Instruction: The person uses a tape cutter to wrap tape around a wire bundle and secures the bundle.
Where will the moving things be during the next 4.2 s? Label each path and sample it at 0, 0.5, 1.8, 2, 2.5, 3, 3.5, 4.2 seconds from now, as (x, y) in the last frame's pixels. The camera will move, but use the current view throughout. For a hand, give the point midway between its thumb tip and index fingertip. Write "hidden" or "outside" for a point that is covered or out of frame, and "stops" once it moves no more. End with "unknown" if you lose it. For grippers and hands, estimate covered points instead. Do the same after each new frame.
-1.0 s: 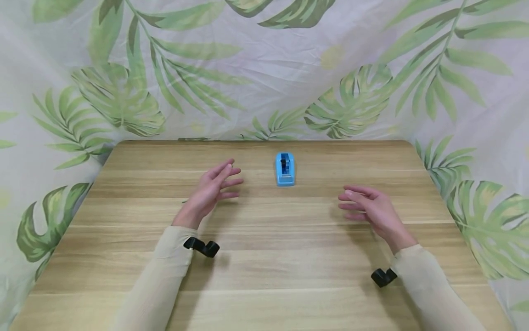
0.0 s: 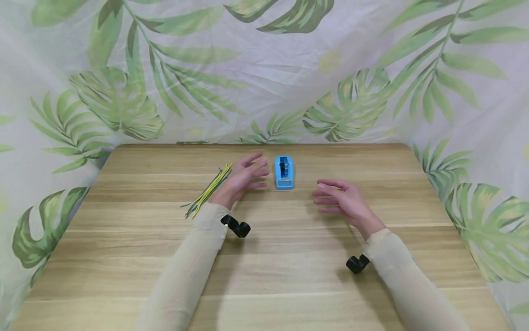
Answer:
left hand: (255, 156) (263, 156) (269, 163) stops
right hand: (308, 183) (300, 179) (280, 175) (280, 175) (276, 176) stops

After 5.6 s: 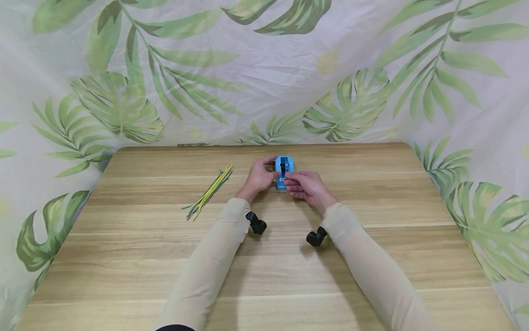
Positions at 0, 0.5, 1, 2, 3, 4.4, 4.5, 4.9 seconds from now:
right hand: (275, 175) (276, 177) (276, 179) (277, 183) (277, 185) (277, 190) stops

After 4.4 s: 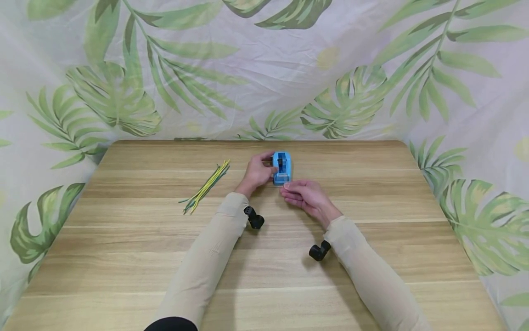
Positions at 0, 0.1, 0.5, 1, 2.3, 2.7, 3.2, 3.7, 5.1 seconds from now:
clear tape strip: (283, 181) (284, 181) (284, 182) (284, 184) (284, 188) (284, 189) (284, 189) (285, 190) (284, 194)
right hand: (275, 185) (274, 186) (275, 187) (275, 188) (276, 195) (276, 197) (276, 199) (276, 200) (277, 207)

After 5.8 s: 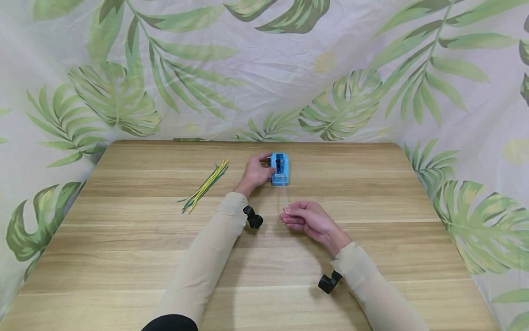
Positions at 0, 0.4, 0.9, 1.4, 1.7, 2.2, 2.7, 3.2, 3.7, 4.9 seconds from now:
right hand: (276, 209) (276, 211) (276, 213) (277, 215) (277, 216) (277, 220) (277, 223) (277, 225) stops

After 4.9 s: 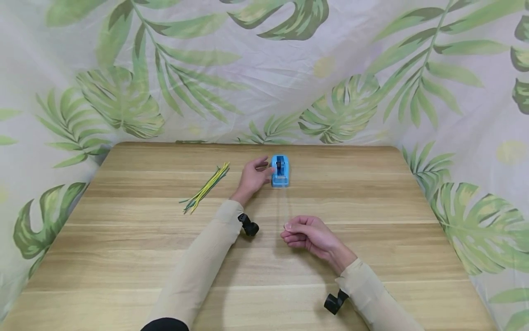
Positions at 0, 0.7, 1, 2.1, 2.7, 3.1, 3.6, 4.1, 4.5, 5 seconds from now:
left hand: (261, 162) (230, 168) (210, 169) (187, 176) (196, 184) (197, 187) (197, 191) (197, 194) stops

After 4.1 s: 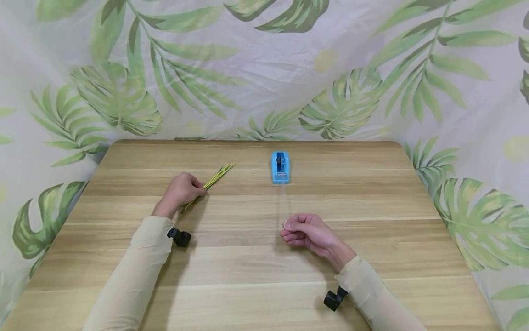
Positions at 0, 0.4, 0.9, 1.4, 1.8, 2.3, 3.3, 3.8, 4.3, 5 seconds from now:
yellow and green wire bundle: (206, 187) (205, 187) (200, 188) (199, 184) (198, 185) (195, 187) (193, 190) (192, 189) (194, 187) (203, 184)
left hand: (197, 192) (196, 193) (194, 194) (193, 191) (191, 192) (186, 194) (183, 189) (180, 189) (185, 185) (193, 182)

